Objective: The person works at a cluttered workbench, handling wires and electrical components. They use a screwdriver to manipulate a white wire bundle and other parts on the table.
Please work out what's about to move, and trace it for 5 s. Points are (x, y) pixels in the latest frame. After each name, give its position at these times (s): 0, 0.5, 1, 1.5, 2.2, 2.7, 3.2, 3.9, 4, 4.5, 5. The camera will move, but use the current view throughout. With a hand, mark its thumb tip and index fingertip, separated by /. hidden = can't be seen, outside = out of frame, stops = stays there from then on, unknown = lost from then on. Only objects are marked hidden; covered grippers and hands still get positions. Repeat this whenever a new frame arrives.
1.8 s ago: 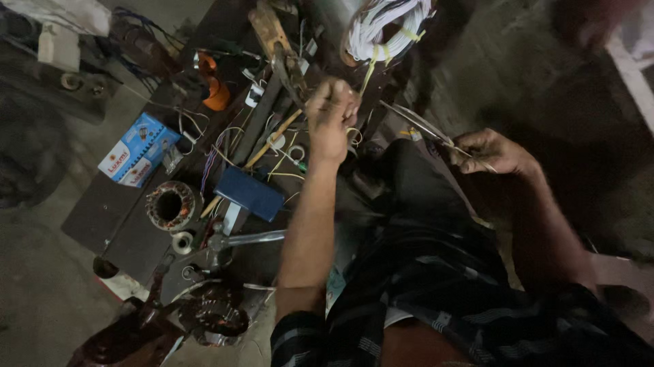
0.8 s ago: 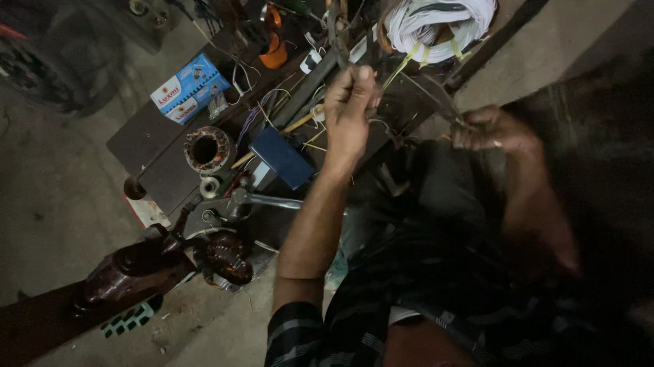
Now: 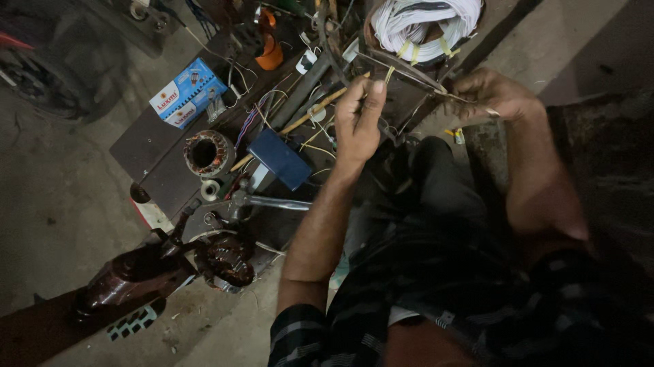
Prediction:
metal scissors with brass handles: (431, 84) (431, 110) (431, 169) (409, 165) (411, 157) (445, 115) (445, 81) (401, 67) stops
thin pale yellow wire: hidden hidden hidden (390, 154) (392, 143) (379, 151) (384, 159) (422, 158) (420, 143) (453, 155) (449, 171)
left hand: (379, 85)/(380, 102) (340, 72)/(348, 88) (349, 129)/(348, 147) (373, 135)/(368, 148) (381, 142)/(380, 156) (346, 157)/(348, 170) (345, 174)/(347, 177) (371, 175)/(375, 177) (343, 198)/(341, 194) (355, 250)/(355, 261) (369, 207)/(366, 215)
right hand: (459, 116)/(450, 107) (450, 143)/(450, 139) (439, 193)/(442, 187) (406, 188)/(413, 180) (415, 181)/(421, 168) (462, 138)/(470, 131) (465, 106)/(474, 95) (403, 192)/(398, 187) (440, 161)/(439, 155) (494, 143)/(497, 144) (492, 171)/(492, 169)

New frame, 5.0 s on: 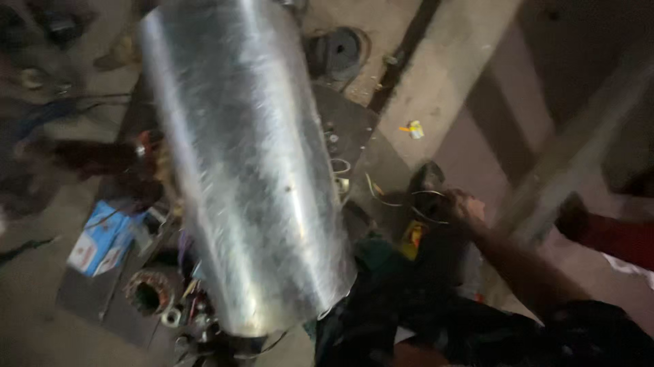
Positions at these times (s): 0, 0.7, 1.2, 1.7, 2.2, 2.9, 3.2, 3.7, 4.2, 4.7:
thin pale yellow wire: (405, 200) (386, 192) (397, 193) (374, 210) (372, 220) (372, 238) (354, 243) (344, 247) (353, 245) (356, 223)
yellow plastic bag with a roll inside: hidden hidden hidden hidden (486, 319) (486, 319) (486, 319) (475, 295) (471, 284) (485, 290)
left hand: (339, 274)/(339, 280) (332, 295)/(331, 294) (327, 305)/(325, 300) (311, 307)/(311, 305) (301, 276)/(293, 285) (369, 278)/(372, 266) (318, 265)/(326, 269) (309, 277)/(314, 287) (324, 274)/(323, 287) (326, 251)/(322, 265)
right hand: (443, 193)/(443, 187) (453, 207)/(458, 205) (444, 209)/(450, 206) (404, 235)/(409, 230) (372, 251)/(371, 245) (362, 267)/(364, 253) (451, 231)/(460, 220) (450, 287)/(457, 280) (462, 292)/(462, 290) (470, 295)/(469, 295)

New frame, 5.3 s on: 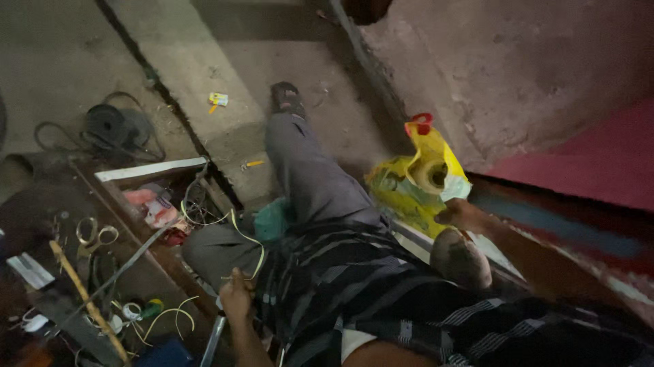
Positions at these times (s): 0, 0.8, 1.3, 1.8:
thin pale yellow wire: (241, 230) (236, 228) (226, 219) (226, 217)
yellow plastic bag with a roll inside: (421, 181) (439, 168) (481, 108) (491, 80)
left hand: (235, 266)/(250, 277) (240, 235)/(243, 251) (223, 232)/(232, 245) (232, 230)/(239, 244)
right hand: (435, 218)/(440, 217) (471, 203)/(465, 204) (521, 87)/(526, 90) (524, 54)/(529, 57)

